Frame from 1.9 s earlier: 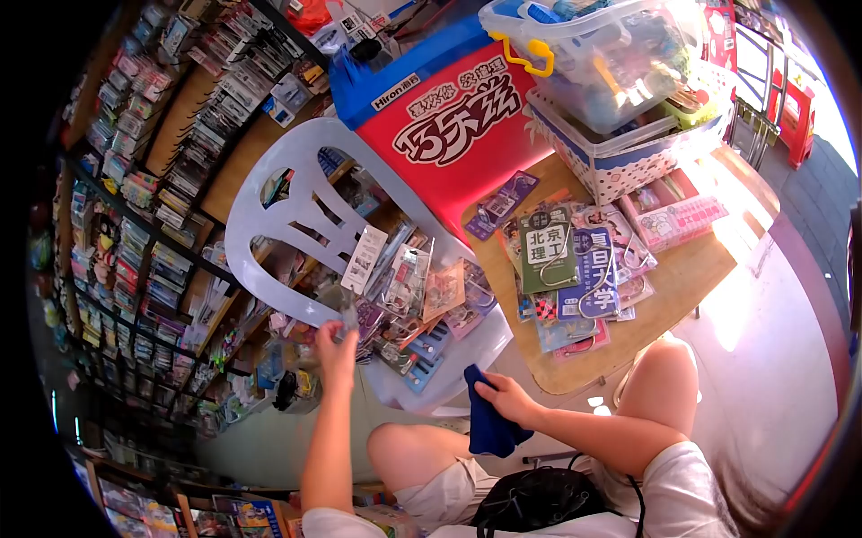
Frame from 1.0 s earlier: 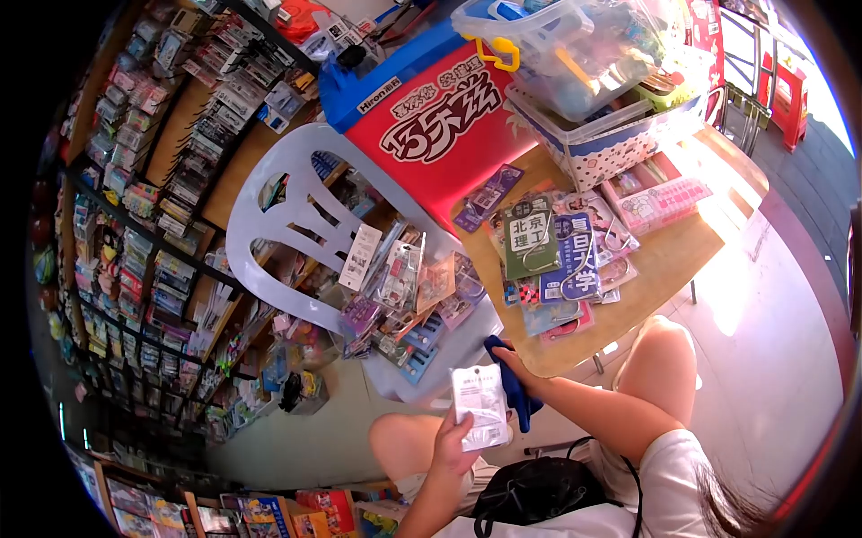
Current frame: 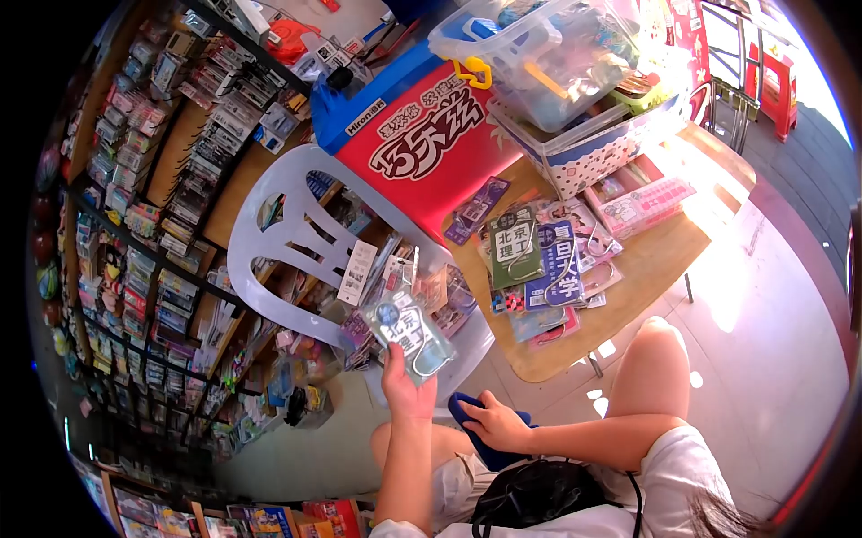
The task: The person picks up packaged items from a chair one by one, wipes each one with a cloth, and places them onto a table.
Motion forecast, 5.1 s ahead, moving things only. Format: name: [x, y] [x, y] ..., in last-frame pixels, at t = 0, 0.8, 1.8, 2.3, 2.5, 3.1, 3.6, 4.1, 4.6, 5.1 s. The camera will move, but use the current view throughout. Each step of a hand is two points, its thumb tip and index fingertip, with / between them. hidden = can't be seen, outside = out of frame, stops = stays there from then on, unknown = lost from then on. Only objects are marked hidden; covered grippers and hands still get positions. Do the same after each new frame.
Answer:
dark blue cloth: [488, 434] [490, 427] [486, 421] [470, 412] [473, 402] [495, 407] [498, 398] [482, 432] [489, 422] [489, 422]
green packaged card holder: [408, 336] [515, 258] stops
purple packaged card holder: [356, 330] hidden [365, 325] [354, 336] [456, 390] [472, 409] [477, 398] [403, 347] [527, 224] [527, 224]
left hand: [394, 343]/[402, 322] [369, 309]/[350, 313] [377, 333]/[354, 324] [353, 349]/[348, 339] [470, 415]/[460, 401] [474, 407]/[468, 387] [492, 404]/[468, 385] [382, 344]/[396, 321] [480, 239]/[453, 225] [373, 324]/[349, 328]
right hand: [466, 427]/[457, 406] [467, 412]/[462, 394] [467, 406]/[464, 389] [456, 389]/[452, 369] [458, 388]/[459, 365] [474, 369]/[477, 356] [470, 370]/[468, 365] [462, 427]/[455, 404] [467, 407]/[467, 387] [467, 405]/[467, 389]

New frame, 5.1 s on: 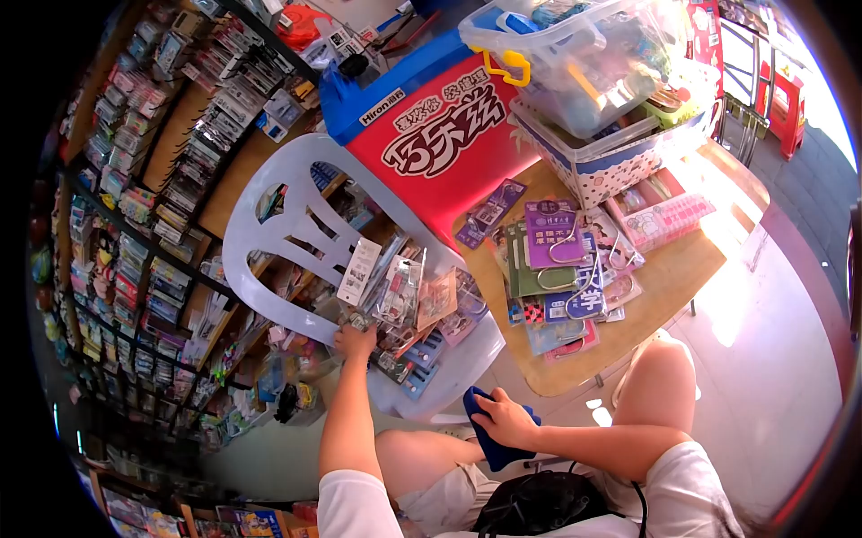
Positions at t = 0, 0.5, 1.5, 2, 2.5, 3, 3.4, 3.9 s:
dark blue cloth: [497, 433] [493, 428] [481, 428] [511, 410] [501, 420] [504, 414] [501, 438] [502, 433]
green packaged card holder: [356, 320] [354, 319] [454, 390] [470, 423] [462, 380] [463, 401] [499, 315] [563, 245]
left hand: [375, 326]/[348, 329] [374, 330]/[345, 321] [425, 399]/[465, 386] [465, 432]/[463, 405] [453, 384]/[483, 375] [452, 403]/[465, 381] [483, 318]/[496, 299] [413, 295]/[399, 287]
right hand: [475, 416]/[475, 399] [473, 410]/[473, 393] [462, 437]/[454, 410] [486, 367]/[476, 369] [472, 415]/[469, 386] [488, 377]/[492, 361] [476, 403]/[478, 395] [482, 400]/[482, 391]

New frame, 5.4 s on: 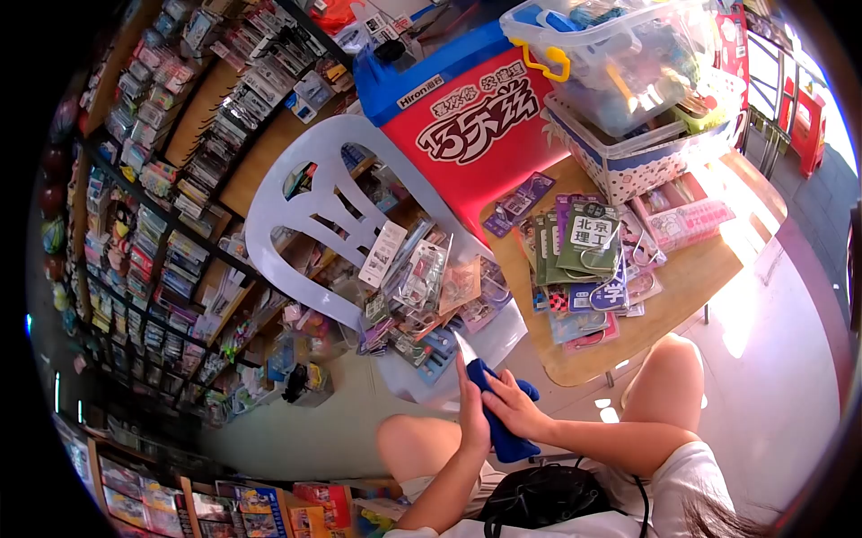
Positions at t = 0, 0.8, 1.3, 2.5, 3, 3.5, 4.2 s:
dark blue cloth: [505, 420] [525, 410] [518, 405] [522, 411] [521, 414] [518, 412] [522, 406]
blue packaged card holder: [467, 360] [489, 391] [488, 363] [593, 232] stops
green packaged card holder: hidden hidden hidden hidden [378, 306] [368, 310] [496, 370]
left hand: [465, 381]/[460, 355] [487, 404]/[460, 390] [484, 374]/[504, 364] [500, 258]/[479, 240] [394, 313]/[368, 308] [374, 315]/[353, 312] [516, 393]/[491, 367]
right hand: [485, 398]/[481, 374] [500, 369]/[483, 373] [500, 388]/[503, 362] [501, 376]/[501, 376] [497, 380]/[498, 380] [496, 380]/[498, 379] [503, 378]/[499, 364]

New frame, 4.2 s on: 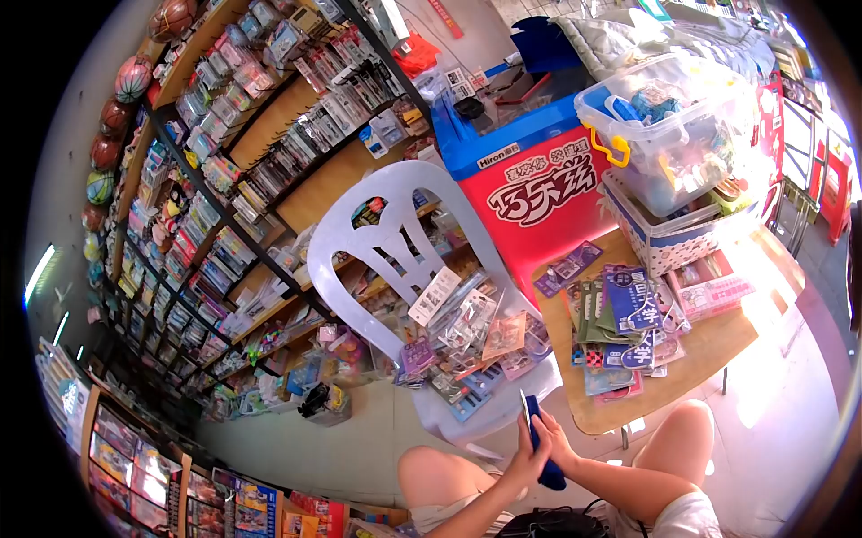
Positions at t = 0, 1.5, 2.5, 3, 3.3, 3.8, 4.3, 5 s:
dark blue cloth: [544, 451] [527, 449] [535, 469] [531, 460] [527, 461] [505, 432] [546, 437] [523, 435]
green packaged card holder: [527, 416] [506, 406] [626, 306] stops
purple packaged card holder: [418, 355] [418, 355] [418, 355] [430, 343] [421, 354] [472, 390] [513, 445] [513, 396]
left hand: [544, 436]/[523, 411] [487, 404]/[513, 393] [495, 323]/[474, 311] [441, 348]/[415, 336] [426, 349]/[406, 343] [451, 389]/[464, 373] [501, 450]/[505, 426] [476, 401]/[518, 387]
right hand: [532, 423]/[530, 410] [510, 457]/[505, 436] [513, 459]/[506, 449] [512, 452]/[505, 442] [509, 451]/[503, 441] [504, 437]/[499, 415] [531, 397]/[529, 396] [503, 444]/[503, 421]

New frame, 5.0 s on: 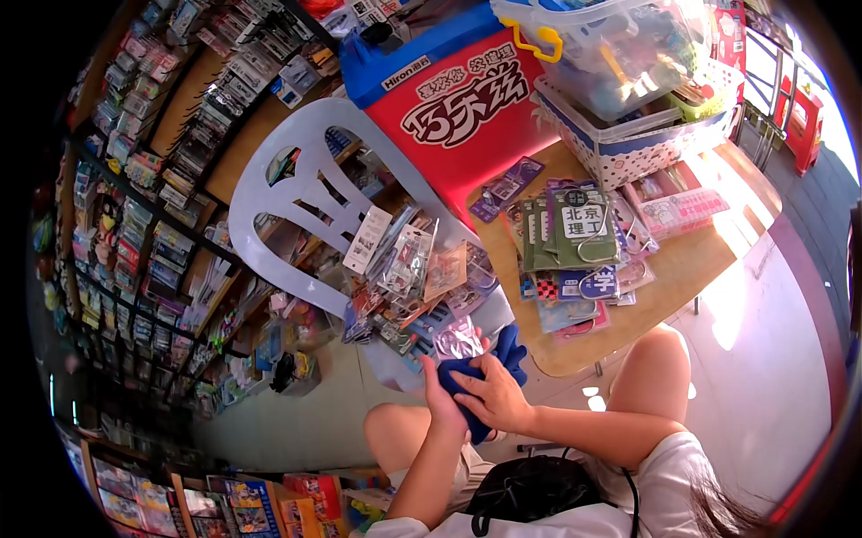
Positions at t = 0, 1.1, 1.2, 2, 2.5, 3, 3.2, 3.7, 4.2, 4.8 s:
dark blue cloth: [478, 387] [505, 398] [503, 399] [500, 402] [499, 403] [477, 387] [486, 395] [508, 390] [493, 409] [500, 402]
purple packaged card holder: [458, 344] [624, 226] stops
red packaged card holder: hidden hidden hidden hidden [354, 290] [423, 350] [448, 352] [466, 391] [459, 355] [456, 387]
left hand: [418, 356]/[464, 332] [523, 198]/[495, 190] [483, 226]/[456, 213] [382, 296]/[355, 289] [354, 306]/[345, 303] [400, 375]/[415, 340] [425, 364]/[451, 343] [464, 401]/[468, 378] [439, 372]/[468, 351] [451, 385]/[458, 361]
right hand: [458, 400]/[453, 374] [482, 360]/[485, 351] [483, 362]/[486, 352] [476, 369]/[480, 363] [475, 371]/[480, 362] [468, 360]/[469, 333] [461, 397]/[457, 368] [483, 344]/[482, 341] [469, 393]/[465, 367] [484, 363]/[487, 352]

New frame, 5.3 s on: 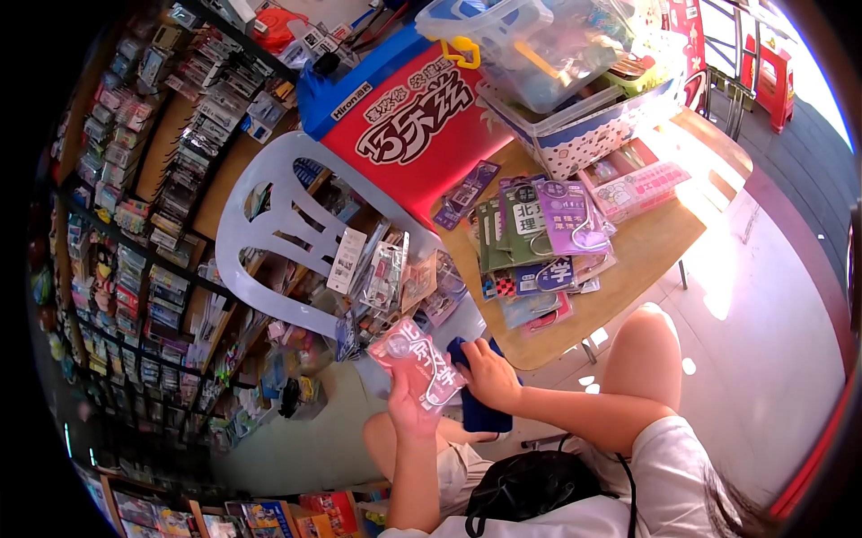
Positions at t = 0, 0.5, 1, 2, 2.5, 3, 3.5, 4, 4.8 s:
dark blue cloth: [482, 401] [485, 397] [484, 406] [478, 400] [446, 377] [460, 386] [481, 397] [469, 395] [466, 421]
red packaged card holder: [418, 366] [496, 218] [539, 214] stops
blue packaged card holder: [346, 335] [346, 335] [344, 331] [341, 325] [391, 358] [443, 342] [437, 380] [444, 355] [414, 359]
left hand: [393, 365]/[405, 340] [465, 190]/[485, 183] [345, 298]/[340, 299] [337, 332]/[327, 328] [386, 371]/[380, 347] [426, 371]/[435, 349] [444, 383]/[416, 359] [423, 373]/[451, 357] [393, 364]/[409, 340]
right hand: [461, 365]/[464, 351] [461, 382]/[465, 364] [461, 382]/[465, 369] [456, 381]/[460, 367] [441, 359]/[445, 334] [439, 373]/[437, 345] [441, 358]/[435, 357] [443, 379]/[434, 356] [440, 420]/[430, 394]

